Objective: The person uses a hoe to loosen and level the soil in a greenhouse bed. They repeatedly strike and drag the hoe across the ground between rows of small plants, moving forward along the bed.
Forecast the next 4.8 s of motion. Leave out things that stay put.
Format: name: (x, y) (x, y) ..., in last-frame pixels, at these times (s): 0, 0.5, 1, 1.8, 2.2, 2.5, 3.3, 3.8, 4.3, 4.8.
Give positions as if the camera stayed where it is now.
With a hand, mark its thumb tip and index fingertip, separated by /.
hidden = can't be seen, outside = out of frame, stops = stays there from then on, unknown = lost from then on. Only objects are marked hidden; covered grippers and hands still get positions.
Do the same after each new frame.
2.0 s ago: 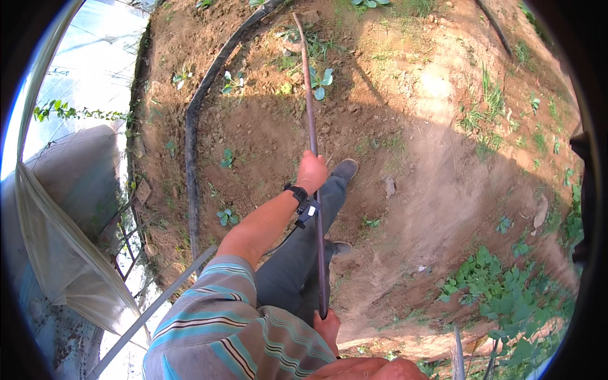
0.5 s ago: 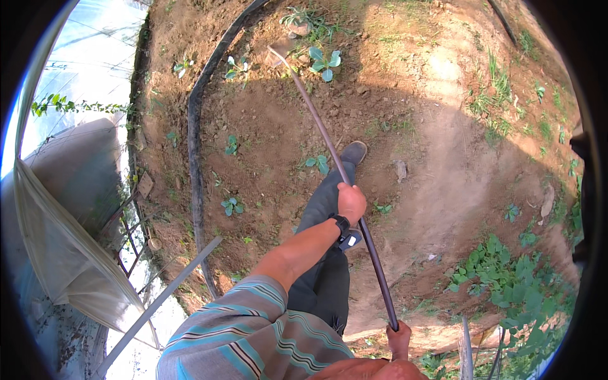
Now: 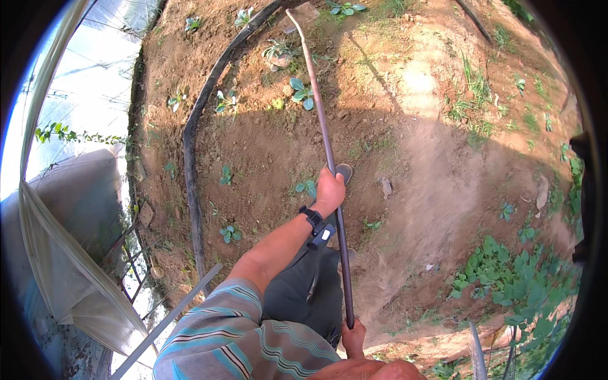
long-handled hoe: (329, 152) (339, 128) (373, 133) (380, 150) (366, 218) (362, 220) (365, 212) (389, 164) (393, 114) (386, 29)
left hand: (339, 174)/(330, 175) (344, 143)/(338, 144) (379, 175)/(370, 174) (380, 167)/(373, 164) (362, 266)/(354, 263) (354, 278)/(345, 275) (341, 297)/(341, 293) (385, 204)/(377, 199) (382, 164)/(381, 163) (388, 49)/(383, 52)
right hand: (343, 322)/(347, 323) (333, 296)/(336, 297) (344, 337)/(346, 339) (336, 321)/(339, 323) (322, 372)/(323, 374) (316, 379)/outside outside (338, 357)/(342, 357) (366, 323)/(368, 327) (380, 179)/(384, 182)

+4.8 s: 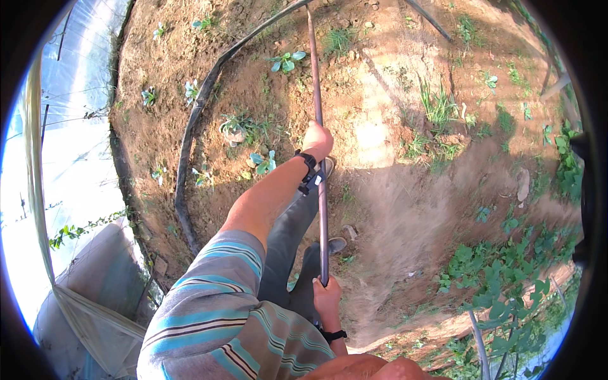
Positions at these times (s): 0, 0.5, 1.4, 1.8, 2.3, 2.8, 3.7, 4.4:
long-handled hoe: (318, 119) (342, 172) (252, 63) (303, 91) (337, 71) (275, 1) outside outside
flat black irrigation hose: (203, 93) (203, 93) (199, 82) (203, 77) (199, 63) (208, 37) (237, 67) (237, 67)
left hand: (326, 132)/(322, 134) (350, 256)/(346, 254) (263, 58)/(262, 66) (316, 112)/(309, 119) (352, 117)/(347, 118) (290, 27)/(292, 30) outside/(285, 2) outside
right hand: (317, 282)/(322, 280) (330, 362)/(333, 364) (294, 222)/(302, 216) (344, 300)/(350, 298) (335, 305)/(341, 306) (292, 192)/(300, 195) (289, 95)/(302, 103) (343, 14)/(351, 22)

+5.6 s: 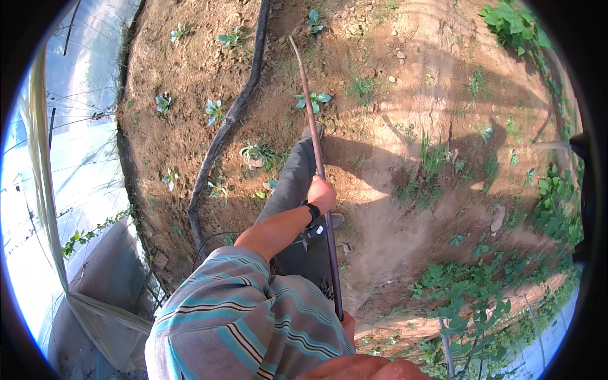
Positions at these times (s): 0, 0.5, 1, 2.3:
long-handled hoe: (319, 161) (317, 170) (308, 185) (356, 146)
left hand: (323, 200)/(321, 194) (321, 200)/(318, 197) (317, 224)/(315, 222) (341, 226)/(337, 225)
right hand: (332, 318)/(334, 321) (327, 314)/(329, 316) (332, 330)/(334, 331) (314, 328)/(316, 332)

